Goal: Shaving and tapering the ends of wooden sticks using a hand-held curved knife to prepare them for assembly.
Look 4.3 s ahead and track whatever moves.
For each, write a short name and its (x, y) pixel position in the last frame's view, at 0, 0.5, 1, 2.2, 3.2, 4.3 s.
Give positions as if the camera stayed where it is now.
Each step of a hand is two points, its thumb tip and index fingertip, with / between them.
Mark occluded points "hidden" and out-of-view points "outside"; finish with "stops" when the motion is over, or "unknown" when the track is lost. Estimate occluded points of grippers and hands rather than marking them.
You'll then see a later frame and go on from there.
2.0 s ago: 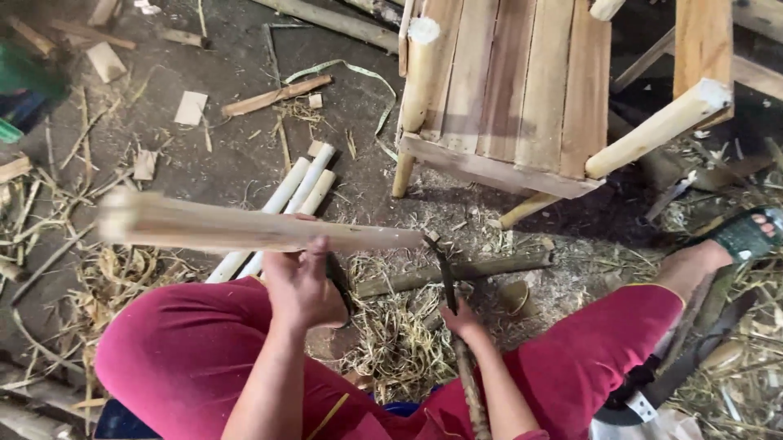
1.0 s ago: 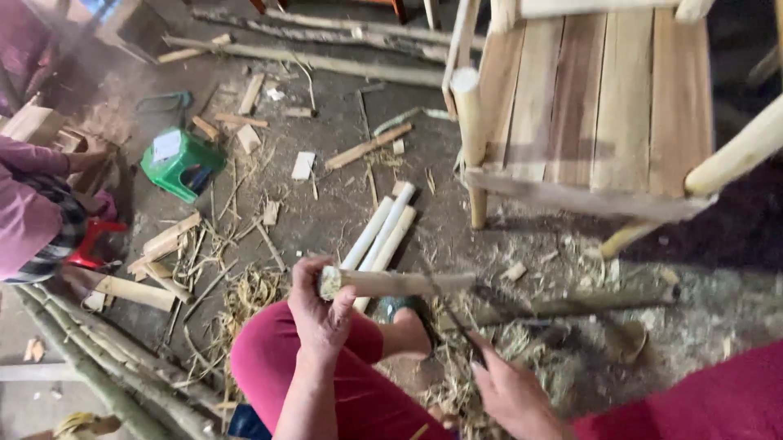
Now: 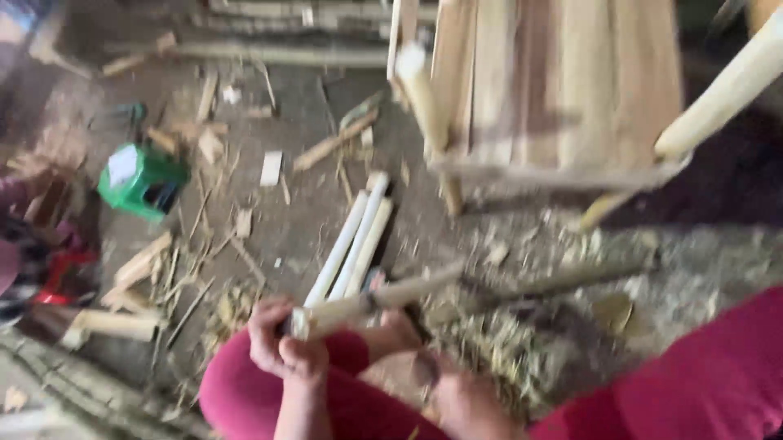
peeled wooden stick: (379, 298) (379, 296) (373, 299) (364, 306) (402, 316) (394, 319)
curved knife with long wooden handle: (422, 348) (407, 386) (421, 354) (441, 333) (410, 383) (466, 343)
left hand: (285, 342)/(292, 310) (292, 316)/(290, 309) (288, 311)/(284, 304) (294, 318)/(303, 305) (286, 349)/(300, 315) (302, 332)/(311, 318)
right hand: (444, 389)/(435, 356) (419, 407)/(409, 377) (435, 372)/(429, 344) (452, 355)/(448, 324) (433, 400)/(424, 365) (470, 363)/(465, 332)

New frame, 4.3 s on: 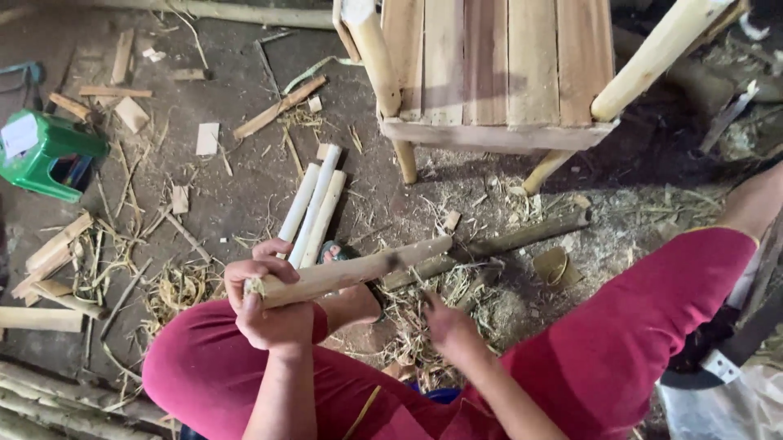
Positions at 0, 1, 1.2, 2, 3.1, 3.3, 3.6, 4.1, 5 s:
peeled wooden stick: (352, 271) (349, 266) (345, 276) (358, 276) (359, 262) stops
curved knife with long wooden handle: (427, 299) (401, 324) (435, 294) (418, 298) (390, 317) (393, 313) (383, 324) (376, 352) (397, 307)
left hand: (254, 291)/(264, 275) (258, 304)/(281, 297) (260, 309)/(280, 301) (257, 310)/(279, 298) (269, 295)/(258, 271) (278, 289)/(255, 266) (256, 291)/(269, 264) (260, 293)/(266, 269) (228, 285)/(251, 264)
right hand: (431, 317)/(425, 289) (409, 337)/(399, 302) (434, 304)/(430, 281) (397, 285)/(398, 263) (393, 337)/(386, 313) (395, 328)/(388, 306) (390, 328)/(377, 287) (387, 349)/(382, 314) (404, 312)/(395, 305)

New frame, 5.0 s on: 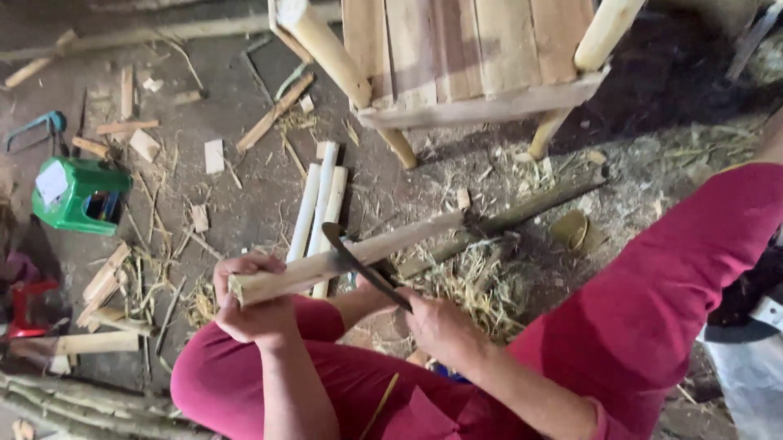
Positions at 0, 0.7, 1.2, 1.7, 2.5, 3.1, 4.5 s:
peeled wooden stick: (351, 258) (342, 252) (355, 257) (348, 255) (369, 251) stops
curved knife with long wooden handle: (401, 302) (426, 284) (398, 314) (387, 350) (403, 335) (401, 350) (402, 325)
left hand: (227, 302)/(248, 279) (230, 278)/(250, 252) (263, 291)/(264, 274) (251, 322)/(256, 266) (304, 291)/(289, 263) (299, 291)/(284, 278) (288, 297)/(274, 281)
right hand: (407, 307)/(400, 300) (437, 299)/(431, 283) (415, 332)/(406, 308) (399, 355)/(385, 336) (411, 344)/(391, 302) (412, 361)/(396, 326) (409, 341)/(405, 311)

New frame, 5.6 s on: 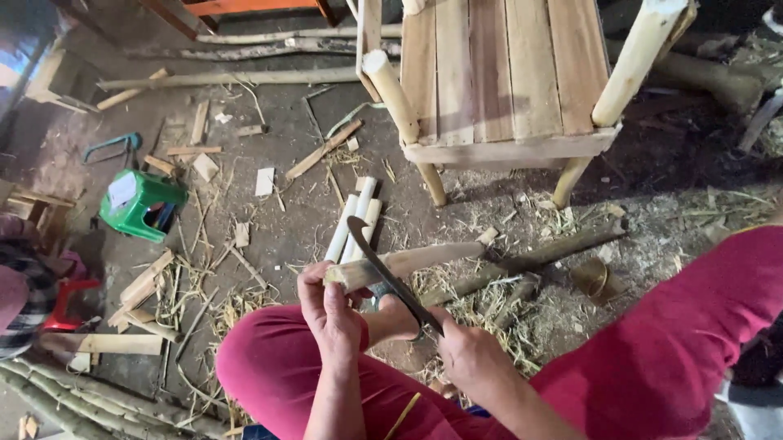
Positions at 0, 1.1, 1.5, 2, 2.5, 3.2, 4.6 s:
peeled wooden stick: (406, 262) (400, 257) (401, 252) (411, 248) (386, 254) (386, 259) (417, 249)
curved knife with long wooden handle: (433, 324) (422, 338) (419, 309) (445, 301) (464, 287) (497, 286) (460, 293)
left hand: (332, 283)/(332, 272) (339, 282)/(334, 274) (333, 280)/(325, 269) (351, 261)/(345, 252) (378, 220)/(367, 217) (386, 219)/(377, 211) (355, 249)/(348, 244)
right hand: (442, 334)/(432, 304) (429, 348)/(424, 330) (430, 330)/(430, 306) (442, 309)/(435, 275) (457, 304)/(459, 292) (488, 296)/(495, 291) (470, 310)/(468, 301)

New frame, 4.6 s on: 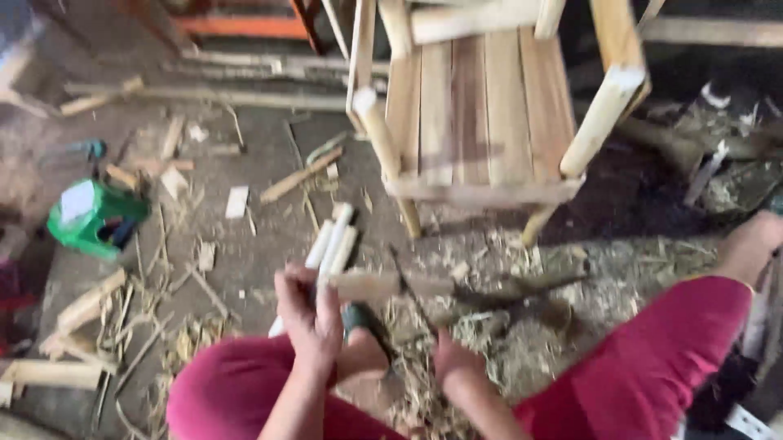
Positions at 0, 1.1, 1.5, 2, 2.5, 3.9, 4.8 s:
peeled wooden stick: (385, 286) (395, 285) (406, 288) (410, 294) (406, 285) stops
curved knife with long wooden handle: (429, 328) (414, 340) (403, 362) (407, 377) (424, 348) (413, 391) (433, 339)
left hand: (324, 287)/(317, 283) (325, 296)/(307, 304) (325, 320)/(319, 325) (335, 335)/(325, 334) (342, 314)/(322, 322) (344, 337)/(326, 324) (333, 300)/(337, 299)
right hand: (439, 344)/(437, 335) (416, 377)/(406, 343) (417, 384)/(398, 363) (415, 399)/(397, 370) (426, 361)/(415, 341) (429, 413)/(410, 376) (442, 358)/(429, 318)

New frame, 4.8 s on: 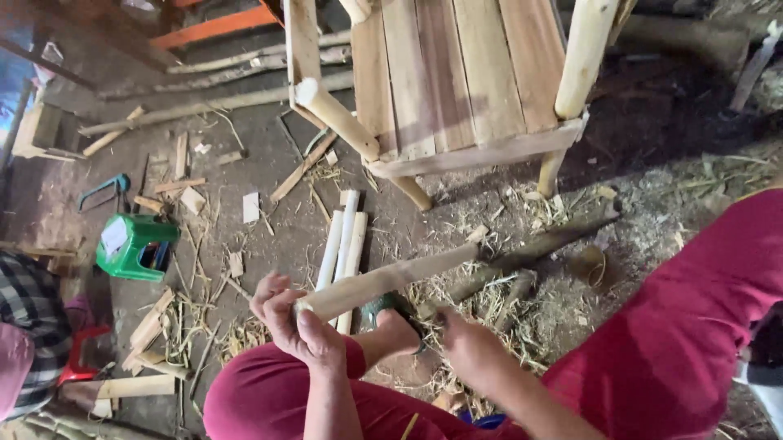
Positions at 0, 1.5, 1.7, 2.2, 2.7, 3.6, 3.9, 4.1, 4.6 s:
peeled wooden stick: (389, 279) (373, 278) (370, 289) (371, 295) (360, 293) (346, 283) (341, 278) (359, 278) (355, 290)
curved knife with long wooden handle: (438, 320) (410, 368) (455, 308) (468, 314) (461, 312) (433, 309) (443, 296) (469, 311) (444, 320)
left hand: (298, 308)/(308, 302) (279, 320)/(288, 304) (291, 320)/(299, 311) (293, 327)/(313, 306) (279, 301)/(273, 299) (263, 289)/(244, 297) (254, 292)/(249, 280) (301, 280)/(282, 285) (260, 310)/(271, 306)
right hand: (448, 339)/(432, 298) (426, 384)/(407, 354) (463, 320)/(452, 310) (462, 324)/(464, 326) (463, 316)/(457, 314) (435, 323)/(434, 299) (443, 304)/(442, 288) (471, 324)/(469, 319) (450, 334)/(450, 326)

